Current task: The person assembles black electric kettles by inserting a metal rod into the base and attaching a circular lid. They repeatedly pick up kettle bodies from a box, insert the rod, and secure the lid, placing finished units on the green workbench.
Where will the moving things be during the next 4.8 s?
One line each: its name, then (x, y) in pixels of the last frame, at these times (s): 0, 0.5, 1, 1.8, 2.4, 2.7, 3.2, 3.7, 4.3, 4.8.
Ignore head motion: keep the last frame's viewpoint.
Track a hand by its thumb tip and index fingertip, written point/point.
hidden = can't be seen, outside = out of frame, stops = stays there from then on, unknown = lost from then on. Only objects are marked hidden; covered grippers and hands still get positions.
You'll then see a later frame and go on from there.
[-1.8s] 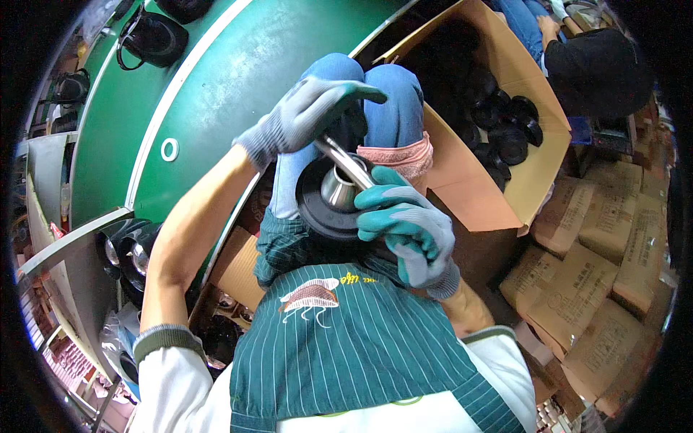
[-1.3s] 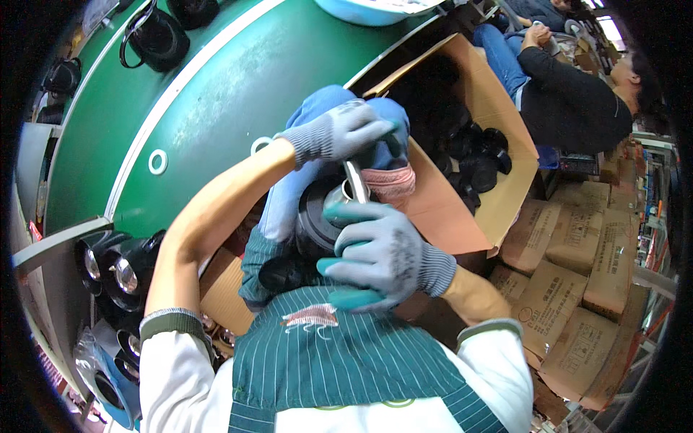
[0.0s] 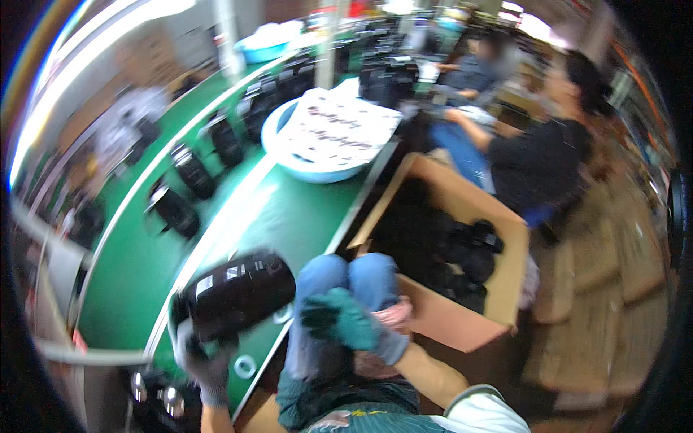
black kettle: (236, 294) (144, 247) (148, 236) stops
black kettle: hidden (170, 412) (177, 400) (298, 312) (237, 357) (215, 347) (267, 347) (284, 350) (293, 342) (299, 334)
round black base cap: hidden hidden hidden hidden hidden hidden (403, 234) (361, 330) (355, 334) (357, 319)
left hand: (230, 338)/(208, 321) (140, 244)/(126, 239) (212, 392)/(181, 384) (280, 387)/(269, 374) (271, 345)/(269, 331) (260, 332)/(256, 324) (260, 320)/(258, 311) (261, 330)/(267, 321) (262, 340)/(262, 324) (255, 341)/(257, 325)
right hand: (336, 296)/(311, 301) (352, 296)/(328, 305) (359, 291)/(338, 296) (328, 371)/(333, 347) (381, 366)/(378, 324) (398, 264)/(422, 247) (393, 247)/(404, 214) (363, 384)/(347, 295) (371, 367)/(363, 317) (356, 379)/(351, 309)

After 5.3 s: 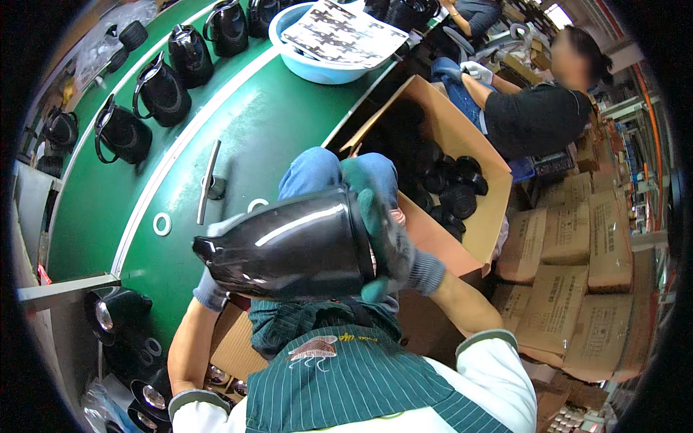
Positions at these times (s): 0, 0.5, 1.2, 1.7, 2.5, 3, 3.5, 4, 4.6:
black kettle: (288, 246) (291, 244) (332, 240) (375, 231) (303, 228) (177, 110) (165, 94) (170, 90) (170, 90)
black kettle: (117, 312) (117, 312) (117, 312) (117, 312) (117, 312) (117, 312) (117, 312) (105, 310) (197, 215)
round black base cap: (363, 236) (366, 243) (398, 232) hidden hidden hidden hidden hidden hidden
left hand: (253, 240)/(257, 220) (255, 246)/(272, 234) (313, 250)/(324, 188) (337, 258)/(337, 180) (318, 275)/(299, 195) (187, 107)/(163, 75) (173, 74)/(150, 64) (123, 286)/(95, 288) (196, 281)/(192, 256)
right hand: (362, 282)/(362, 194) (353, 268)/(365, 188) (365, 241)/(365, 210) (403, 216)/(385, 199) (370, 212)/(349, 194) (362, 187)/(321, 196) (359, 190)/(322, 199) (360, 186)/(328, 190) (265, 256)/(232, 222)

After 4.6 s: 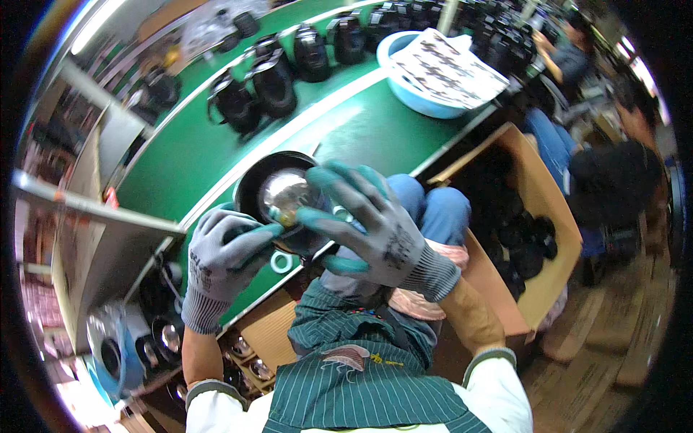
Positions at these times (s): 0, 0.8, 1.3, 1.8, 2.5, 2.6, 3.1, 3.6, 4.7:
black kettle: (284, 200) (380, 211) (309, 254) (357, 237) (380, 248) (377, 247) (384, 250) (390, 249) (361, 233)
round black base cap: hidden hidden hidden (498, 170) (450, 258) (452, 260) (454, 253) (450, 251) (431, 236)
left hand: (266, 255)/(270, 232) (344, 215)/(345, 182) (338, 243)/(335, 217) (360, 244)/(362, 212) (361, 249)/(379, 238) (339, 236)/(360, 232) (340, 226)/(343, 207) (338, 226)/(346, 211) (323, 215)/(328, 195)
right hand: (336, 252)/(316, 214) (444, 270)/(459, 235) (468, 195)/(490, 181) (488, 181)/(499, 156) (441, 312)/(458, 243) (439, 313)/(465, 235) (462, 267)/(471, 223) (452, 254)/(446, 219) (431, 280)/(440, 240)

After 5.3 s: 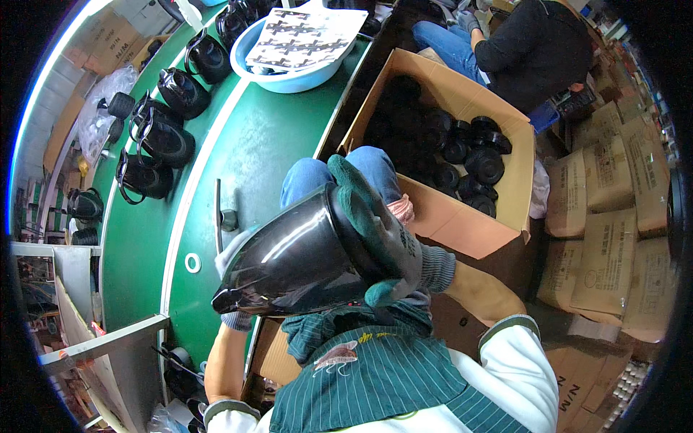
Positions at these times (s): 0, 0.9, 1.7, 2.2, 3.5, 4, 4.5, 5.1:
metal T-handle wrench: (221, 219) (222, 210) (334, 217) (337, 254) (230, 234) stops
black kettle: (292, 260) (330, 276) (311, 274) (311, 274) (337, 198) (245, 211) (139, 219) (137, 210)
round black base cap: (357, 240) (326, 241) (357, 253) (357, 253) hidden hidden hidden hidden
left hand: (258, 247)/(235, 218) (231, 218)/(217, 208) (380, 269)/(331, 225) (339, 207)/(358, 191) (275, 290)/(239, 263) (227, 238)/(195, 238) (129, 204)/(120, 212) (225, 371)/(200, 375)
right hand: (356, 279)/(346, 198) (334, 259)/(328, 193) (319, 184)/(299, 189) (366, 354)/(361, 331) (396, 181)/(353, 179) (285, 265)/(287, 239) (306, 232)/(286, 240) (299, 228)/(278, 243)

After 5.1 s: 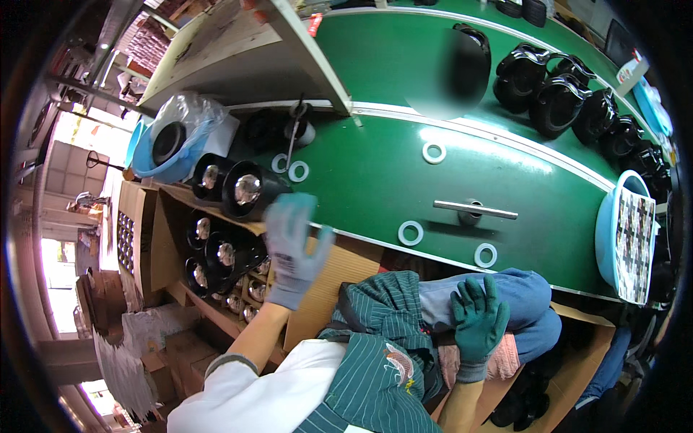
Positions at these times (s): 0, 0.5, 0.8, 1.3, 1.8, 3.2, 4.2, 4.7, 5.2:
black kettle: (253, 191) (334, 185) (496, 280) (517, 354) (506, 287) (503, 311) (493, 345) (479, 316) (483, 308)
round black base cap: hidden hidden hidden hidden hidden (522, 362) (509, 373) (497, 398) (499, 350)
left hand: (327, 229)/(312, 198) (322, 230)/(323, 211) (448, 329)/(468, 324) (499, 310)/(523, 284) (495, 232)/(500, 225) (500, 311)/(510, 307) (500, 319)/(516, 314) (475, 305)/(495, 295) (498, 289)/(521, 270)
right hand: (506, 305)/(487, 278) (441, 326)/(468, 282) (471, 338)/(491, 324) (498, 418)/(528, 410) (520, 392)/(539, 378) (473, 401)/(541, 367) (516, 377)/(537, 356) (445, 419)/(537, 406) (469, 403)/(516, 385)

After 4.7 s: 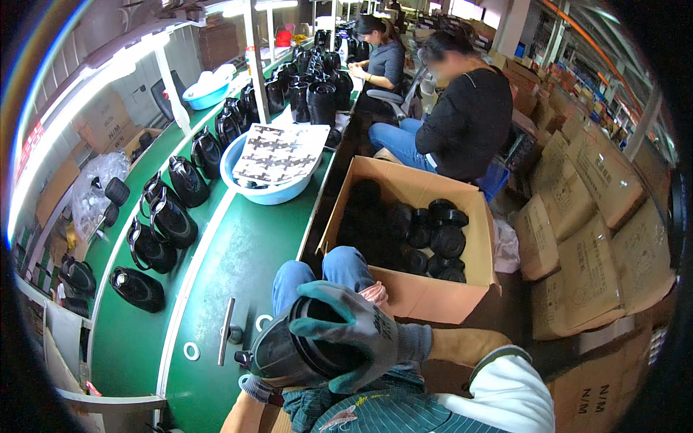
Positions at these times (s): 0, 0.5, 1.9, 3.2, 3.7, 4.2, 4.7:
metal T-handle wrench: (227, 332) (227, 332) (227, 332) (289, 298) (312, 300) (312, 325) (309, 312)
black kettle: (281, 350) (288, 340) (302, 348) (335, 358) (334, 360) stops
round black base cap: (330, 339) (341, 313) (352, 318) (323, 333) (323, 338) stops
left hand: (295, 341)/(294, 321) (255, 338)/(245, 316) (263, 345)/(253, 325) (291, 327)/(279, 295) (347, 328)/(307, 307) (296, 291)/(306, 268) (327, 274)/(336, 256)
right hand: (334, 389)/(299, 321) (366, 348)/(345, 307) (356, 334)/(337, 283) (357, 281)/(327, 274) (306, 283)/(292, 288) (369, 347)/(370, 351) (328, 385)/(306, 366)

